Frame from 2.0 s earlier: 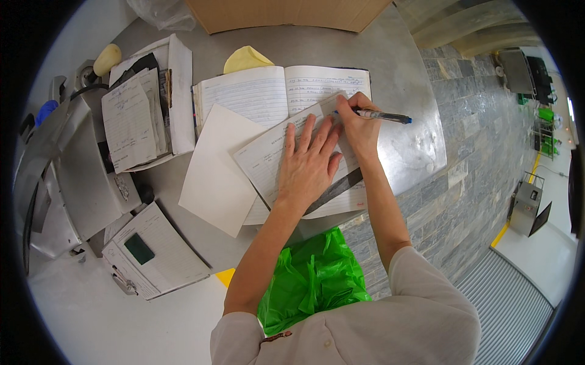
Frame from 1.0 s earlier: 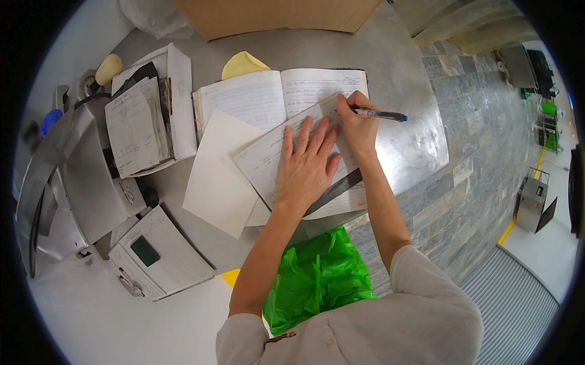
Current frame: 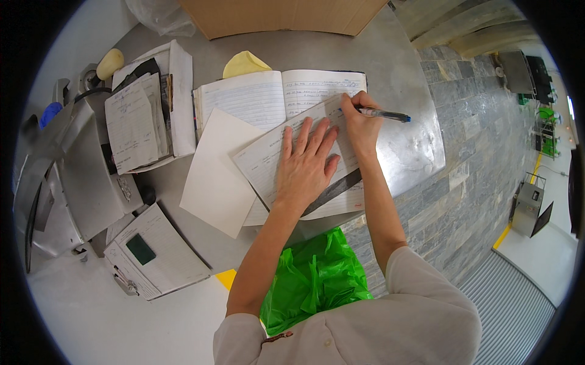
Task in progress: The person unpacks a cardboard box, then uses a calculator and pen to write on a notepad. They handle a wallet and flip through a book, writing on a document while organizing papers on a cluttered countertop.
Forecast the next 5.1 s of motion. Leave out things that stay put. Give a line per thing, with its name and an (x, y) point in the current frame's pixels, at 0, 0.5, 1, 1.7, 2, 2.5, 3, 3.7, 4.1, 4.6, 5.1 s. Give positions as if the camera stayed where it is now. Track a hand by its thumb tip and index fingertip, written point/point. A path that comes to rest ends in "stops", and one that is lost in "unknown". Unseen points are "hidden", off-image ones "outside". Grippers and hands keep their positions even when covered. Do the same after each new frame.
blue and black pen: (378, 113) (379, 114) (379, 113) (415, 120) (376, 121) (360, 137) (358, 138) stops
form notepad with carbon paper: (296, 156) (296, 156) (296, 156) (353, 138) (349, 134) stops
left hand: (335, 158)/(334, 131) (335, 158)/(333, 132) (335, 158)/(334, 130) (344, 138)/(343, 110) (314, 150)/(302, 124) (312, 147)/(304, 125) unknown
right hand: (345, 96)/(351, 110) (346, 96)/(353, 110) (347, 97)/(354, 110) (414, 94)/(394, 98) (352, 95)/(345, 103) (321, 120)/(329, 134) (316, 124)/(324, 135) stops

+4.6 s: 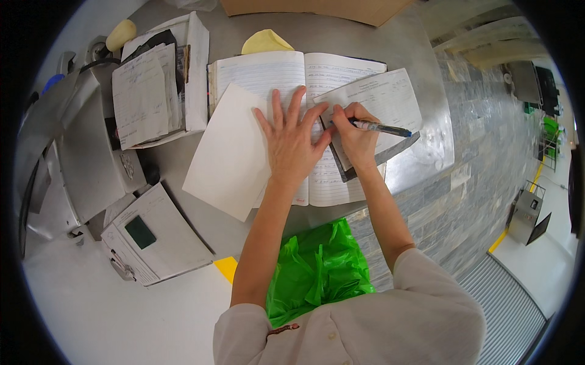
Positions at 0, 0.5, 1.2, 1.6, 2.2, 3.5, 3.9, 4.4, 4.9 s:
blue and black pen: (373, 127) (374, 127) (374, 127) (373, 127) (375, 129) (374, 127) (384, 121) (405, 139) (394, 145)
form notepad with carbon paper: (370, 120) (370, 120) (370, 120) (370, 120) (370, 120) (370, 120) (370, 120) (366, 122) (359, 126)
left hand: (324, 134)/(323, 108) (325, 134)/(322, 108) (327, 133)/(321, 108) (325, 133)/(321, 108) (327, 133)/(321, 109) (327, 134)/(322, 109) (329, 132)/(323, 108) (327, 135)/(319, 111) (323, 141)/(323, 120)
right hand: (334, 110)/(340, 123) (337, 108)/(342, 122) (337, 109)/(344, 122) (337, 109)/(343, 123) (340, 107)/(348, 123) (337, 108)/(342, 123) (351, 104)/(356, 117) (401, 116)/(390, 128) (370, 114)/(366, 122)

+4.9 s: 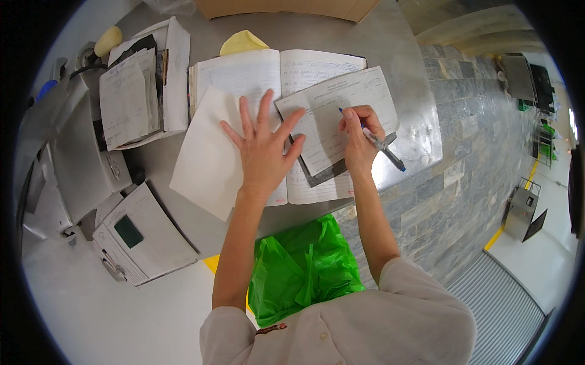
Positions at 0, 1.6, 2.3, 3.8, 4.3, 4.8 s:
blue and black pen: (373, 140) (360, 124) stops
left hand: (300, 138)/(299, 117) (300, 144)/(313, 131) unknown
right hand: (347, 109)/(343, 117) (323, 104)/(331, 117) stops

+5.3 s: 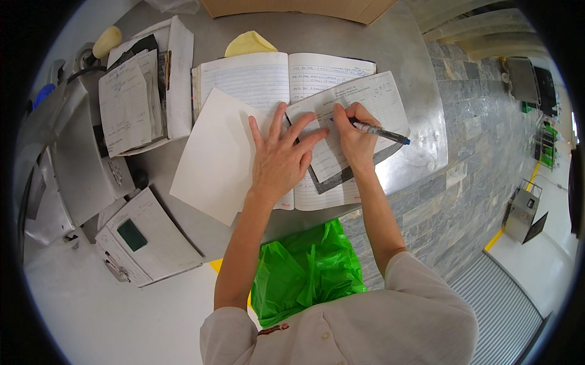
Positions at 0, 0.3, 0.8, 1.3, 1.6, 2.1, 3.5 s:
blue and black pen: (372, 130) (373, 131) (374, 128) (375, 129) (377, 126) (380, 123) (360, 145)
right hand: (336, 109)/(343, 122) (337, 108)/(344, 122) (339, 107)/(346, 120) (339, 107)/(346, 121) (342, 105)/(349, 120) (346, 102)/(353, 118) (320, 126)/(328, 141)

